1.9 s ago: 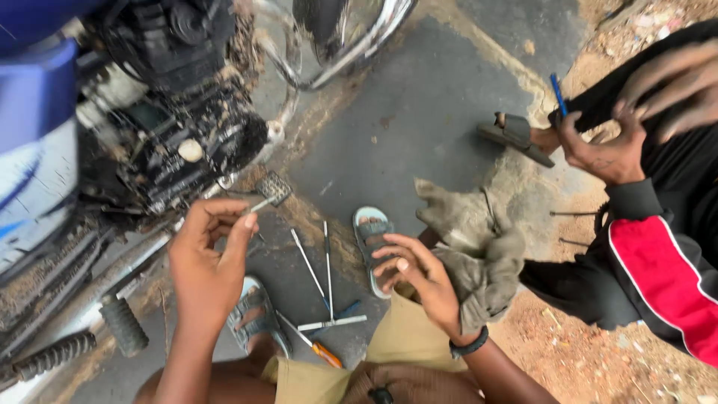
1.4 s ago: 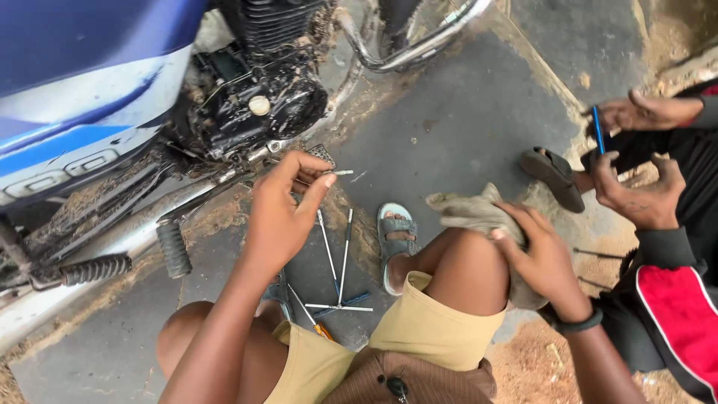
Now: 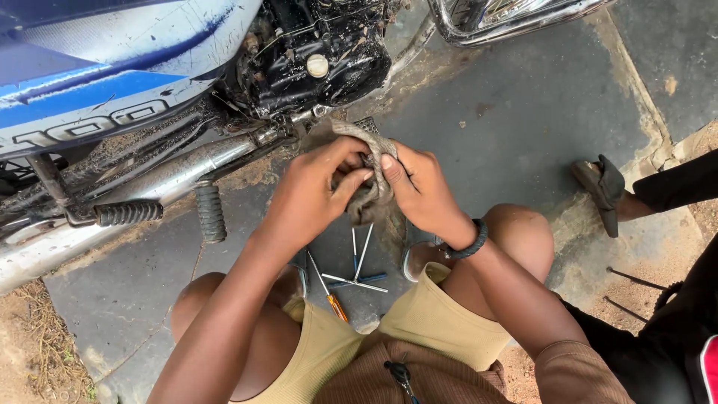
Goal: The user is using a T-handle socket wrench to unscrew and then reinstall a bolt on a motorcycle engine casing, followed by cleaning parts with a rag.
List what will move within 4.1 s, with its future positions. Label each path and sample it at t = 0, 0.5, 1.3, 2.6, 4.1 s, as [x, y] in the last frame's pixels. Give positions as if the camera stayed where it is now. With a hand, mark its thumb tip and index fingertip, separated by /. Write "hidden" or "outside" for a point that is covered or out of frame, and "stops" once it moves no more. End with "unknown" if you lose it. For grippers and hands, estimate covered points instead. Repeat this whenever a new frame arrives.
dirty grey-brown rag: [368, 174] [382, 179] [405, 165] [406, 152] [401, 149]
left hand: [365, 172]/[364, 154] [373, 177]/[373, 160] [383, 169]/[384, 156] [389, 174]/[378, 169] [382, 168]/[364, 189]
right hand: [380, 157]/[372, 156] [385, 167]/[373, 157] [412, 144]/[390, 131] [396, 171]/[386, 143] [395, 164]/[403, 151]

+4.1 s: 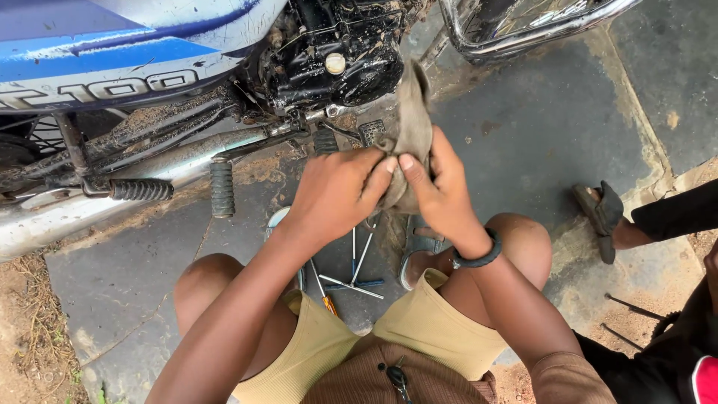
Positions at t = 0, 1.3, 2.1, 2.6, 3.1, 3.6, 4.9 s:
small steel bolt: hidden hidden hidden hidden [375, 161] [371, 180] hidden
dirty grey-brown rag: [408, 146] [405, 148] [403, 153] [437, 148] [405, 157] [390, 191] [388, 189]
left hand: [389, 163]/[371, 184] [393, 164]/[374, 168] [384, 146]/[372, 193] [349, 126]/[338, 148] [368, 171]/[357, 168] [373, 184]/[363, 174] [375, 182]/[360, 194]
right hand: [402, 160]/[409, 150] [402, 152]/[398, 124] [401, 154]/[408, 142] [464, 120]/[462, 101] [438, 158]/[426, 168] [389, 189]/[381, 167] [390, 182]/[392, 175]

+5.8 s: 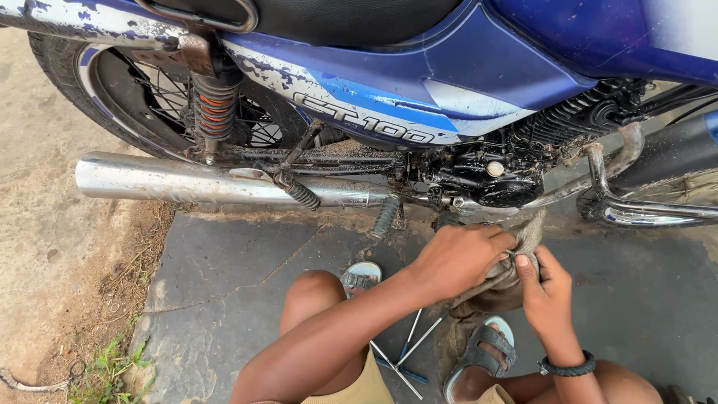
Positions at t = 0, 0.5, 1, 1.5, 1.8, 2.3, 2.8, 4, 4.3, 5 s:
small steel bolt: [508, 255] [516, 254] [517, 252] [517, 249] [518, 248] [520, 246] hidden [500, 246] [500, 243] [501, 236]
dirty grey-brown rag: [507, 281] [497, 292] [514, 267] [513, 264] [518, 265] [503, 265] [491, 244] [515, 259] [491, 273] [509, 262]
left hand: [499, 259]/[501, 247] [509, 263]/[509, 248] [525, 263]/[490, 262] [519, 251]/[498, 254] [511, 255]/[499, 245] [507, 249]/[510, 238] [499, 247]/[489, 252] [497, 253]/[503, 245] [504, 261]/[509, 251] [512, 261]/[510, 247]
right hand: [516, 259]/[512, 253] [531, 253]/[521, 243] [518, 262]/[518, 249] [524, 254]/[526, 241] [532, 248]/[531, 228] [540, 263]/[526, 246] [517, 265]/[528, 251] [513, 267]/[524, 249] [514, 265]/[513, 247] [527, 264]/[523, 236]

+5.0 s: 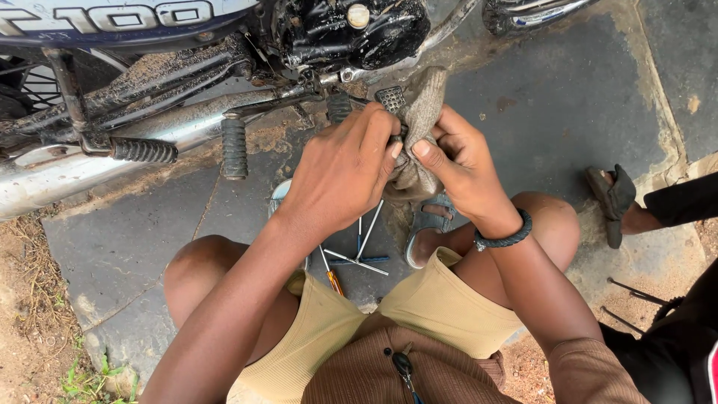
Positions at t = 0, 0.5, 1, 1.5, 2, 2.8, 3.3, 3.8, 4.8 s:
small steel bolt: [378, 124] [372, 119] [356, 106] [336, 103] [389, 115] [356, 89] [368, 67] [372, 83] hidden
dirty grey-brown rag: [417, 140] [425, 146] [469, 107] [430, 148] stops
silver T-handle socket wrench: [370, 228] [370, 228] [370, 228] [370, 228] [374, 218] [380, 204] [382, 205] [391, 204] [374, 241]
left hand: [398, 150]/[388, 135] [354, 104]/[339, 121] [340, 97]/[324, 114] [337, 114]/[323, 111] [392, 125]/[373, 113] [363, 99]/[359, 82] [366, 98]/[365, 82] [363, 105]/[366, 88] [374, 42]/[380, 28]
right hand: [419, 144]/[408, 109] [449, 122]/[447, 100] [494, 95]/[508, 68] [402, 232]/[395, 224] [365, 258]/[363, 238] [361, 261]/[362, 256] [357, 263]/[356, 259] [375, 259]/[379, 251] [389, 252]/[388, 248]

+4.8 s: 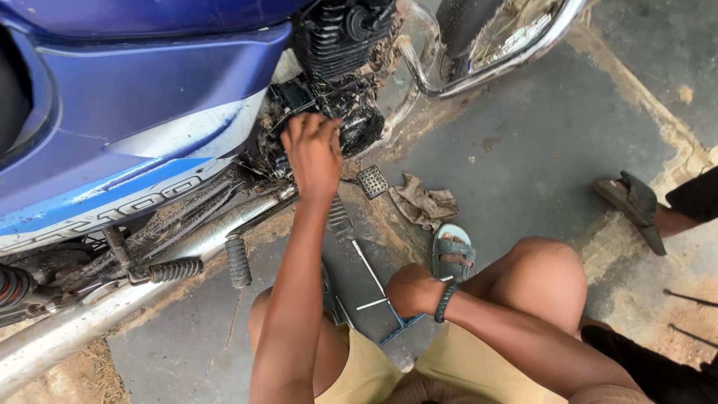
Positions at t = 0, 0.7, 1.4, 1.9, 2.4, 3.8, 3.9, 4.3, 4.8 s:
silver T-handle socket wrench: [379, 302] [383, 298] [386, 295] [388, 293] [391, 291] [372, 235] [367, 235] stops
left hand: [338, 133]/[339, 122] [342, 128]/[342, 117] [340, 130]/[339, 120] [339, 130]/[338, 119] [328, 118]/[316, 102] [390, 201]/[397, 192] [391, 201]/[396, 192] [378, 209]/[387, 197] [377, 208]/[383, 198]
right hand: [402, 304]/[402, 300] [405, 307]/[402, 303] [404, 302]/[404, 300] [405, 301]/[400, 296] [409, 300]/[408, 297] [454, 241]/[439, 242] [435, 248]/[419, 253] [414, 256]/[400, 264] [402, 258]/[388, 261]

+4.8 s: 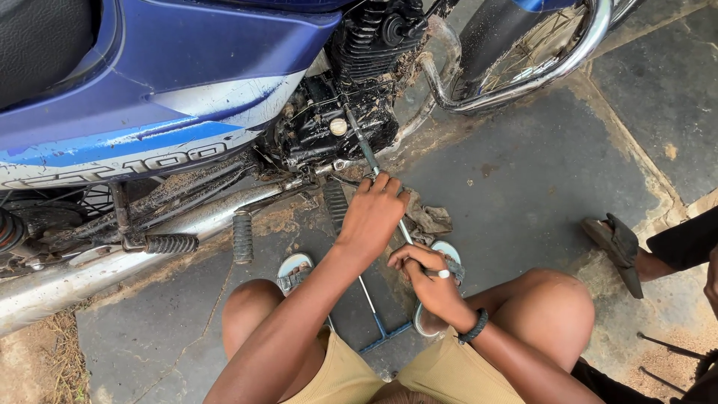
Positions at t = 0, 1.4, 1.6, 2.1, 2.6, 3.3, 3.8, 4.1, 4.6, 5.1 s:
silver T-handle socket wrench: [398, 220] [401, 200] [403, 197] [395, 199] [393, 199] [390, 201] [377, 200] [374, 200] [377, 193] [390, 195]
left hand: [390, 210]/[397, 201] [426, 283]/[429, 270] [431, 281]/[435, 268] [424, 286]/[428, 264] [454, 304]/[463, 262] [427, 296]/[446, 271] [393, 280]/[394, 273] [393, 276]/[395, 250] [406, 275]/[419, 240] [397, 242]/[406, 228]
right hand: [407, 262]/[393, 264] [437, 237]/[437, 206] [466, 220]/[472, 194] [455, 222]/[448, 219] [426, 263]/[411, 265] [412, 325]/[410, 315] [424, 276]/[411, 255] [417, 283]/[401, 224] [395, 275]/[403, 237] [431, 233]/[412, 248]

